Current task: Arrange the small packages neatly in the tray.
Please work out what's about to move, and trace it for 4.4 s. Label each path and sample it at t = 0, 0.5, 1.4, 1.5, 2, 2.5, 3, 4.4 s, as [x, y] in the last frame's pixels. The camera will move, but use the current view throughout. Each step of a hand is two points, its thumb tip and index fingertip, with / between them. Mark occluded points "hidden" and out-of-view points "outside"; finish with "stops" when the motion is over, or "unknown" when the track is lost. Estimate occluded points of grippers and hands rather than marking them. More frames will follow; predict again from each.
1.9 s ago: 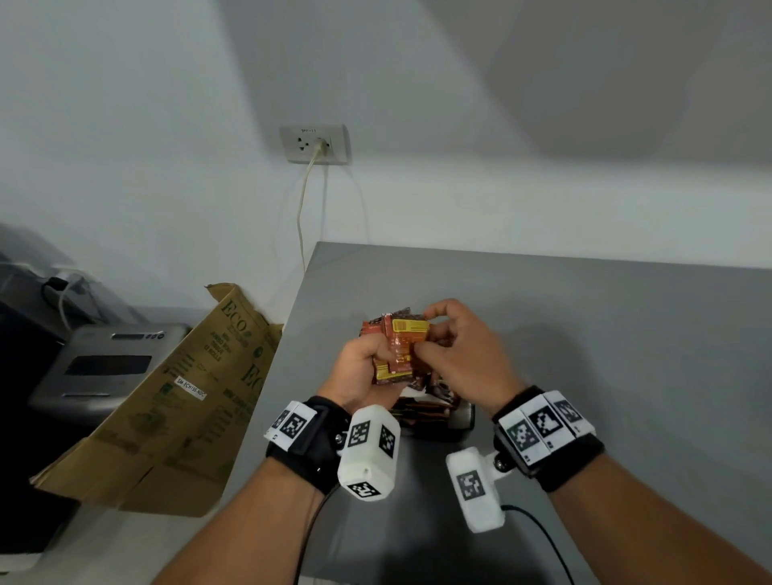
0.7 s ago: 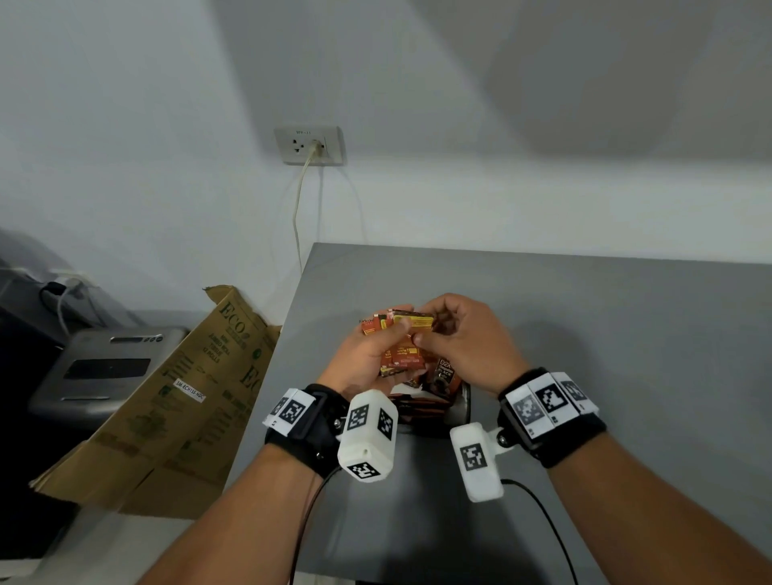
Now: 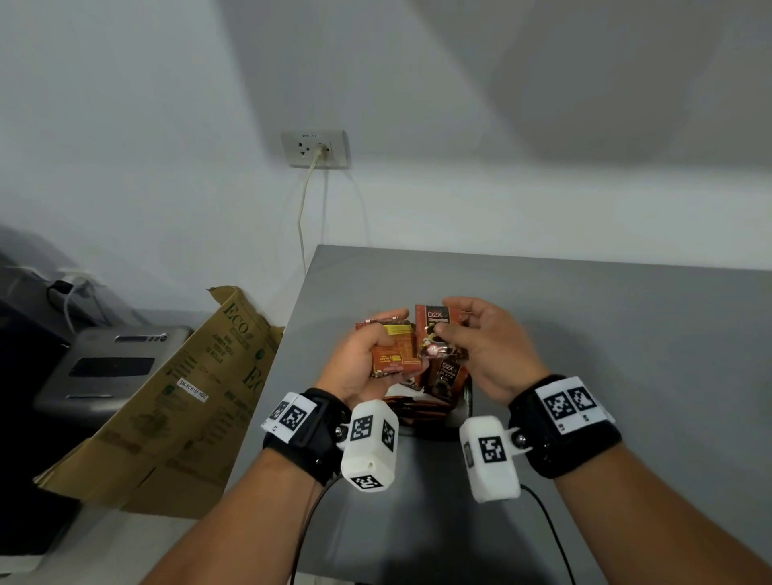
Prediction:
bunch of red-orange coffee sachets: [393, 349] [383, 354] [393, 341] [392, 342] [394, 336] [397, 336] [396, 342] [371, 328]
bunch of red-brown coffee sachets: [438, 332] [432, 320] [443, 327] [438, 330] [452, 322] [457, 321] [452, 329] [462, 322]
left hand: [396, 339]/[410, 315] [394, 311]/[407, 332] [409, 342]/[407, 316] [414, 344]/[404, 315] [380, 312]/[416, 317] [385, 316]/[410, 310] [426, 345]/[416, 318] [404, 340]/[388, 315]
right hand: [435, 330]/[440, 304] [438, 319]/[436, 311] [440, 315]/[432, 312] [434, 317]/[430, 318] [448, 307]/[440, 306] [452, 304]/[444, 305] [446, 311]/[439, 314] [456, 307]/[442, 310]

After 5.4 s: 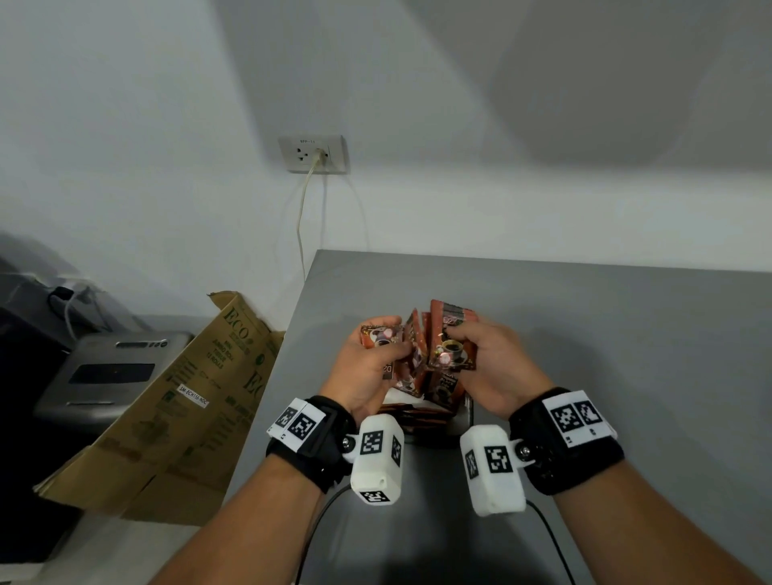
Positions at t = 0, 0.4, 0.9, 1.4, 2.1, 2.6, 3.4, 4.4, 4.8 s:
bunch of red-orange coffee sachets: [381, 343] [393, 345] [393, 335] [411, 349] [409, 363] [401, 340] [364, 359] [389, 367] [365, 359]
left hand: [412, 354]/[404, 326] [404, 340]/[413, 326] [392, 349]/[385, 335] [427, 352]/[440, 339] [422, 356]/[432, 340] [426, 340]/[409, 299] [379, 353]/[377, 335] [401, 381]/[395, 344] [380, 356]/[376, 333]
right hand: [449, 332]/[428, 325] [436, 336]/[432, 324] [457, 339]/[457, 318] [408, 361]/[407, 319] [401, 397]/[389, 329] [429, 320]/[419, 314] [454, 397]/[445, 369] [432, 357]/[428, 334] [446, 343]/[442, 339]

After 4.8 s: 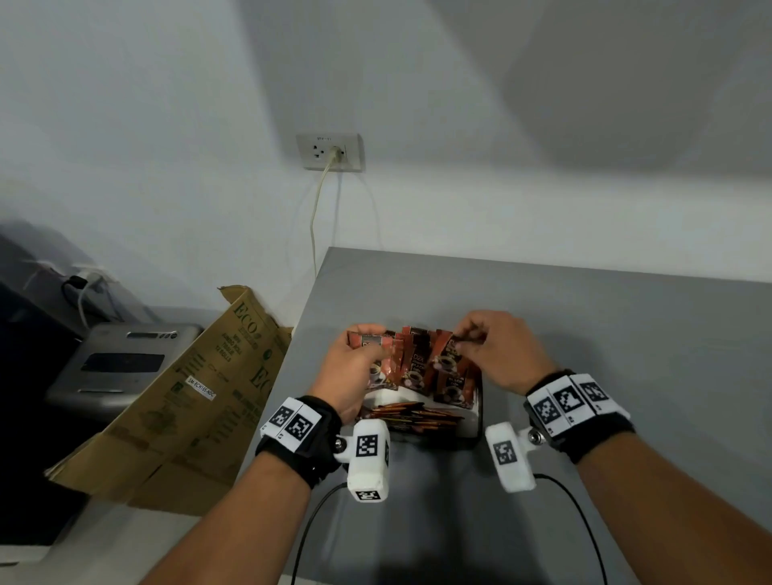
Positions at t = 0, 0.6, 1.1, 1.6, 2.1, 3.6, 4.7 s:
bunch of red-orange coffee sachets: [376, 357] [377, 366] [364, 349] [360, 362] [367, 354] [348, 368] [380, 377]
left hand: [392, 355]/[388, 332] [395, 385]/[393, 351] [379, 357]/[378, 336] [368, 372]/[376, 351] [390, 361]/[384, 342] [351, 373]/[350, 357] [369, 398]/[363, 372]
right hand: [457, 344]/[454, 340] [462, 377]/[447, 368] [432, 341]/[425, 338] [436, 359]/[417, 359] [416, 346]/[404, 340] [398, 351]/[384, 350] [402, 369]/[397, 370]

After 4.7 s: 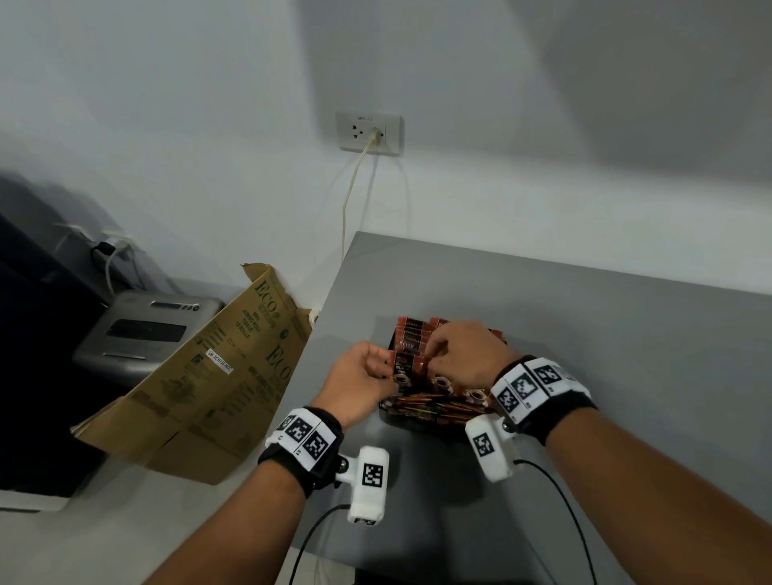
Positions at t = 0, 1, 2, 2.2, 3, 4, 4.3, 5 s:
stack of red-orange coffee sachets: hidden [426, 395] [431, 333] [433, 334] [454, 347] [424, 359] [430, 332] [440, 331]
stack of red-brown coffee sachets: hidden hidden hidden hidden hidden [486, 324] [484, 353] [484, 326]
left hand: [395, 386]/[391, 360] [407, 397]/[425, 394] [449, 333]/[461, 331] [442, 339]/[455, 337] [461, 324]/[474, 333] [443, 313]/[451, 334] [435, 343]/[428, 309] [454, 315]/[450, 322]
right hand: [431, 360]/[425, 360] [444, 396]/[422, 373] [437, 340]/[429, 321] [451, 328]/[465, 269] [471, 306]/[467, 308] [488, 317]/[482, 309] [480, 358]/[471, 334] [482, 322]/[477, 315]

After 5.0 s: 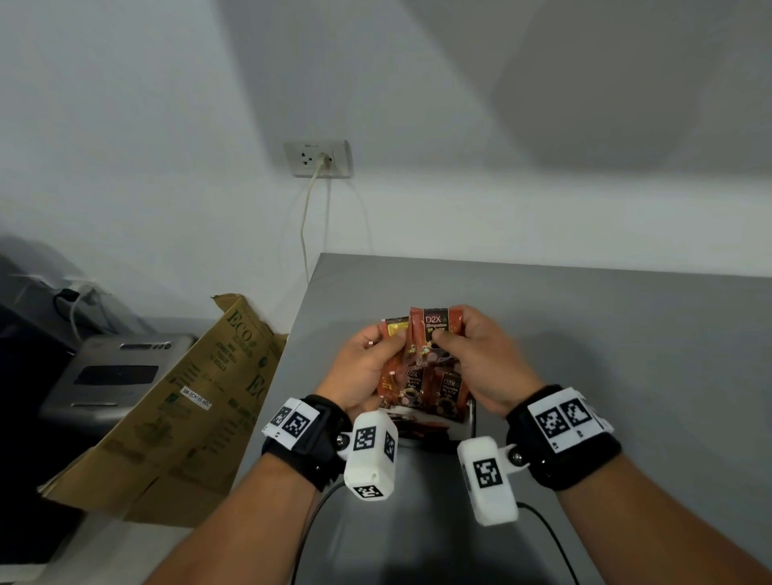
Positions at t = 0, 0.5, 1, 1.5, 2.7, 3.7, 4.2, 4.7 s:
stack of red-orange coffee sachets: [397, 345] [396, 346] [405, 352] [402, 338] [414, 365] [371, 375] [392, 369] [352, 382]
stack of red-brown coffee sachets: [435, 335] [439, 339] [456, 340] [459, 339] hidden hidden hidden hidden
left hand: [407, 328]/[408, 334] [400, 357]/[394, 325] [395, 353]/[394, 341] [399, 350]/[393, 334] [424, 374]/[430, 340] [381, 387]/[379, 352] [416, 394]/[406, 355] [357, 384]/[355, 360]
right hand: [434, 331]/[428, 325] [435, 337]/[424, 329] [455, 339]/[450, 327] [455, 339]/[446, 323] [400, 404]/[392, 331] [458, 387]/[441, 379] [417, 372]/[407, 364] [428, 380]/[412, 379]

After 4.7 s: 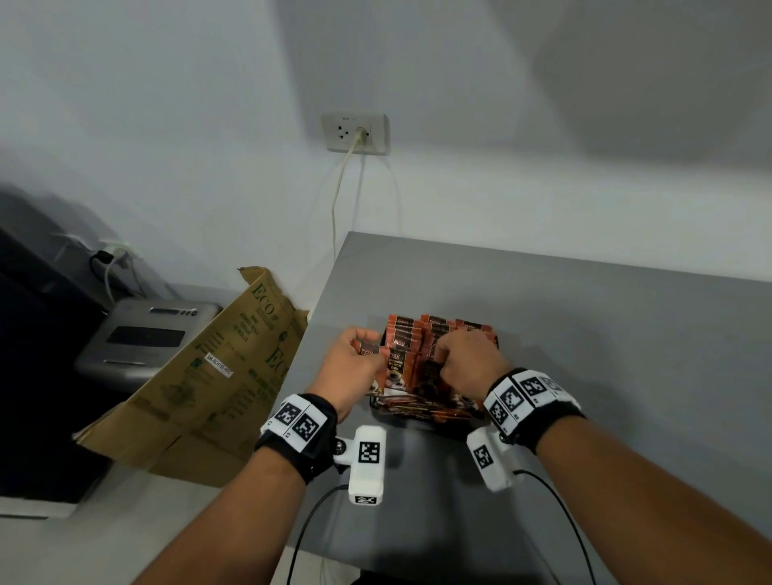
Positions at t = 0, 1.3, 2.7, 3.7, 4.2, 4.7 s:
stack of red-orange coffee sachets: [376, 362] [368, 359] [399, 358] hidden hidden hidden
orange and yellow coffee sachets: hidden hidden [424, 399] [391, 363] [383, 372] [412, 368]
left hand: [382, 364]/[382, 340] [373, 365]/[368, 343] [399, 387]/[416, 398] [379, 365]/[371, 348] [372, 369]/[375, 355] [402, 357]/[423, 328]
right hand: [453, 366]/[437, 364] [413, 350]/[400, 346] [445, 403]/[441, 403] [470, 374]/[464, 377] [466, 374]/[460, 379] [431, 345]/[422, 342]

